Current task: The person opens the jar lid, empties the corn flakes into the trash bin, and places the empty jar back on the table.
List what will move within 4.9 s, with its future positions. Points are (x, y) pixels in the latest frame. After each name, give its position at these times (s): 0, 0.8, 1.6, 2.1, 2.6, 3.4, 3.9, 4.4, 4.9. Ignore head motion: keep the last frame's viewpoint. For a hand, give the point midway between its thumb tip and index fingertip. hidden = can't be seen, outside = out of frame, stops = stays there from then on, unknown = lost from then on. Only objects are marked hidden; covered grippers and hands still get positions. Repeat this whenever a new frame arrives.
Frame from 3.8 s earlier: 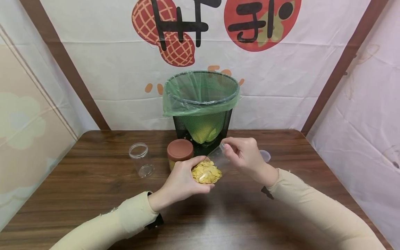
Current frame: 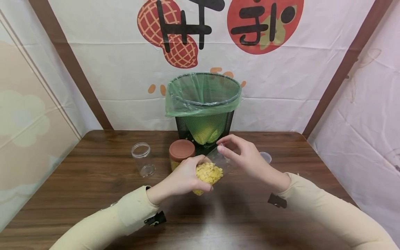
right hand: (210, 146) (210, 151) (216, 143) (214, 148) (215, 151) (220, 143) (215, 146) (215, 154) (219, 160)

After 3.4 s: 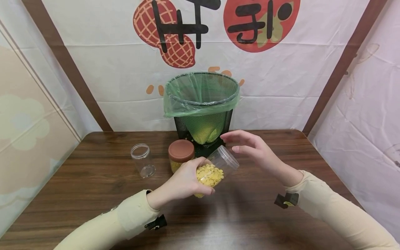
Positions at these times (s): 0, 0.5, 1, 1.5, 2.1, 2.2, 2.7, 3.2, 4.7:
clear plastic corn flakes jar: (213, 170) (212, 169) (212, 171) (212, 174) (211, 174) (211, 174) (209, 172) (202, 167) (182, 161)
clear plastic jar lid: (229, 157) (227, 156) (226, 156) (229, 161) (231, 158) (232, 156) (237, 153) (247, 152) (266, 162)
left hand: (206, 178) (205, 177) (205, 179) (206, 181) (205, 184) (205, 184) (204, 181) (196, 175) (178, 170)
right hand: (219, 143) (214, 146) (213, 154) (218, 160) (220, 157) (222, 155) (224, 153) (233, 153) (251, 163)

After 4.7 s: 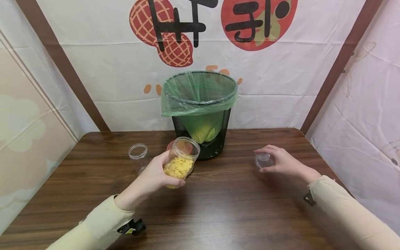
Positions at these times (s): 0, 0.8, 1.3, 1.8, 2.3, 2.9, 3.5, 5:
clear plastic corn flakes jar: (181, 161) (172, 159) (171, 159) (169, 160) (168, 160) (166, 159) (166, 159) (161, 155)
left hand: (177, 170) (170, 167) (169, 167) (166, 167) (166, 168) (164, 167) (164, 167) (160, 162)
right hand: (249, 162) (253, 166) (253, 168) (253, 169) (253, 170) (251, 165) (237, 147) (230, 85)

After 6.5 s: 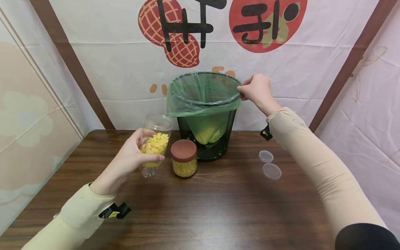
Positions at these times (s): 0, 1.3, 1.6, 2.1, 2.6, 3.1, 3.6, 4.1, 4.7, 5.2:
clear plastic corn flakes jar: (156, 140) (153, 92) (157, 85) (164, 71) (172, 67) (176, 69) (178, 68) (179, 70) (183, 72) (184, 72)
left hand: (152, 146) (150, 99) (152, 91) (155, 79) (160, 73) (162, 72) (162, 68) (164, 69) (168, 69) (169, 70)

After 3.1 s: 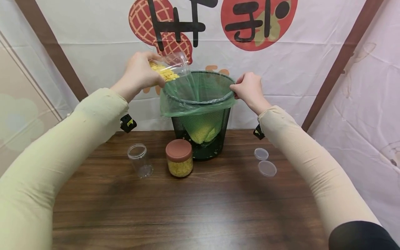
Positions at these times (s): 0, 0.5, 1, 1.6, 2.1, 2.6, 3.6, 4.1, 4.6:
clear plastic corn flakes jar: (168, 69) (170, 67) (171, 70) (176, 71) (177, 72) (178, 73) (179, 77) (180, 76) (179, 72)
left hand: (154, 72) (154, 68) (156, 69) (160, 69) (161, 69) (162, 69) (162, 71) (163, 70) (162, 68)

